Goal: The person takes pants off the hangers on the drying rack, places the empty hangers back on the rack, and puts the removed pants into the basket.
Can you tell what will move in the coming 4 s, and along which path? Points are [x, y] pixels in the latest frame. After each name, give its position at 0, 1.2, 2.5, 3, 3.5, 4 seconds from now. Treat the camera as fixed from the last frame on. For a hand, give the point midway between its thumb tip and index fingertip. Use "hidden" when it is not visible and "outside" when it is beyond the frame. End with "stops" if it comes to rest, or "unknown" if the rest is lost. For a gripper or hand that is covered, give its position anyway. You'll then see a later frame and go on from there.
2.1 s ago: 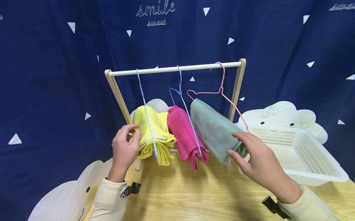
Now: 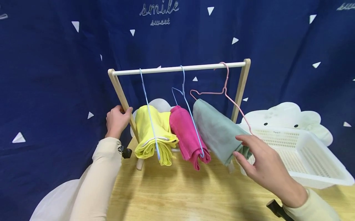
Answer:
right hand: [237, 145] [237, 139] [231, 116] [231, 104] [230, 95] [226, 95]

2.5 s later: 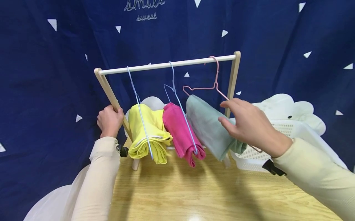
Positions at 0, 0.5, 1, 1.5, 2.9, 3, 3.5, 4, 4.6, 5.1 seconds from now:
right hand: [222, 112] [222, 99] [220, 90] [217, 90] [215, 92] [214, 92] [216, 92] stops

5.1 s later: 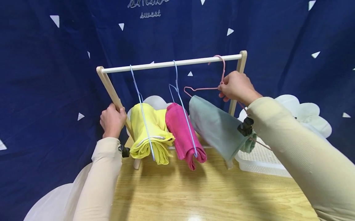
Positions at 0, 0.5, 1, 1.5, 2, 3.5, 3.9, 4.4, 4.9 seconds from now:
pink wire hanger: [222, 84] [225, 84] [227, 79] [231, 77] [237, 74] [259, 74] [263, 82] [266, 89] [268, 89]
folded gray-green pants: [219, 128] [222, 128] [223, 126] [227, 125] [232, 127] [250, 135] [253, 143] [259, 148] [259, 148]
right hand: [221, 89] [224, 89] [225, 85] [228, 83] [235, 81] [254, 83] [256, 90] [260, 97] [262, 98]

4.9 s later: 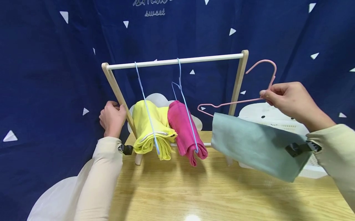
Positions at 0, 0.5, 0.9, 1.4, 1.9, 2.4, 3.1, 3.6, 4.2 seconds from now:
left hand: [122, 105] [122, 100] [134, 104] [159, 118] [184, 129] [213, 138] [224, 138] [222, 131] [224, 130]

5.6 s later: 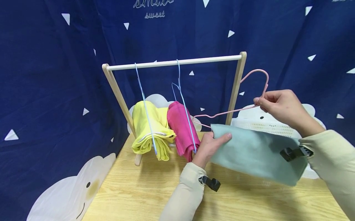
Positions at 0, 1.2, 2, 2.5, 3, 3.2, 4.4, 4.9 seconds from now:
pink wire hanger: [263, 96] [259, 100] [263, 101] [263, 102] [262, 103] [262, 104] [264, 105] [262, 107]
left hand: [230, 136] [233, 136] [235, 138] [232, 137] [233, 141] stops
right hand: [258, 105] [253, 108] [256, 110] [255, 111] [254, 113] stops

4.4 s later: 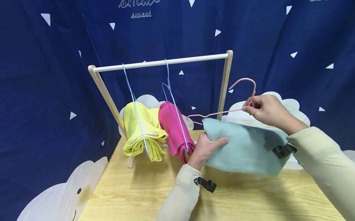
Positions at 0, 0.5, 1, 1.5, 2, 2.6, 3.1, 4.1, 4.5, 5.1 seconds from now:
pink wire hanger: [251, 102] [249, 103] [248, 105] [246, 106] [247, 105] [247, 106] [247, 108] [253, 109] stops
folded gray-green pants: [246, 147] [247, 150] [250, 153] [249, 154] [249, 155] [251, 155] [249, 154] [248, 154] stops
right hand: [245, 110] [244, 111] [243, 113] [241, 115] [243, 114] [242, 115] [241, 116] [248, 119] stops

